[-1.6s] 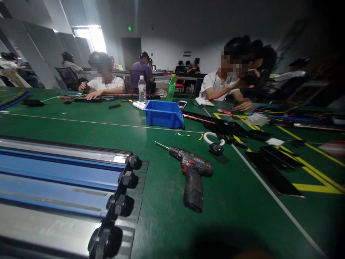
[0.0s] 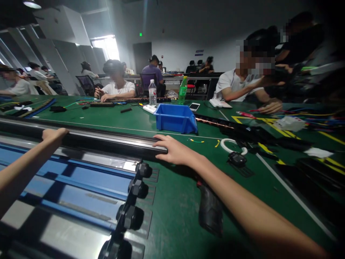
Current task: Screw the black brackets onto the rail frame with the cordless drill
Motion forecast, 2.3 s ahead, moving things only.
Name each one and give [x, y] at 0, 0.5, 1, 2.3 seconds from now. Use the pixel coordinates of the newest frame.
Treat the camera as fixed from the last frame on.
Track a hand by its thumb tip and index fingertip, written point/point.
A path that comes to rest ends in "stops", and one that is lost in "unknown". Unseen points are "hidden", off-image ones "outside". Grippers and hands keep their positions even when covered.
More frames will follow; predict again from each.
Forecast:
long silver and black rail: [89, 139] [92, 140] [97, 142] [94, 146]
right hand: [158, 156]/[153, 148] [152, 159]/[149, 153] [156, 157]/[154, 142] [146, 161]/[146, 149]

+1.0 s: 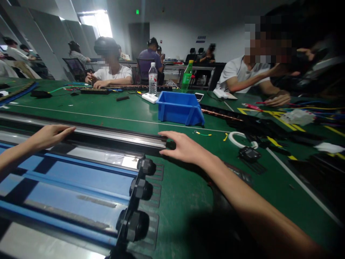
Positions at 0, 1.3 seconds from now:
left hand: [75, 132]/[74, 131] [64, 133]/[62, 132]
right hand: [162, 152]/[159, 134] [150, 156]/[150, 142]

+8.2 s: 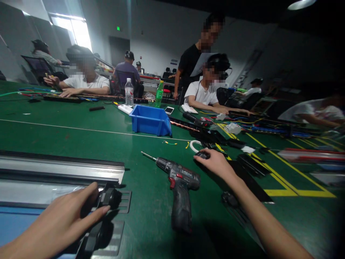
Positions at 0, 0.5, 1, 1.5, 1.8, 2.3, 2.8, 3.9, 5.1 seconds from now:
black plastic bracket: [203, 155] [185, 143] [186, 144] [189, 141] [152, 161] [133, 174] [124, 175] [127, 177] [128, 177]
right hand: [195, 156]/[199, 153] [183, 141]/[186, 137] [184, 144]/[186, 139] [190, 134]/[190, 132] [144, 163]/[147, 153] [132, 180]/[131, 162] [130, 181]/[132, 171] [164, 150]/[168, 150] [133, 161]/[135, 165]

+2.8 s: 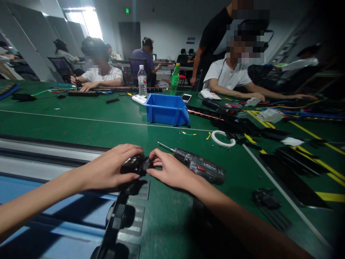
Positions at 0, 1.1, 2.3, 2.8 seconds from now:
small screw: hidden hidden [152, 150] [159, 144]
left hand: [137, 174]/[144, 155] [140, 172]/[148, 157] [153, 154]/[153, 150] [159, 144]/[157, 145]
right hand: [148, 171]/[150, 161] [181, 141]/[186, 141] [150, 151]/[153, 155] [158, 143]/[159, 149]

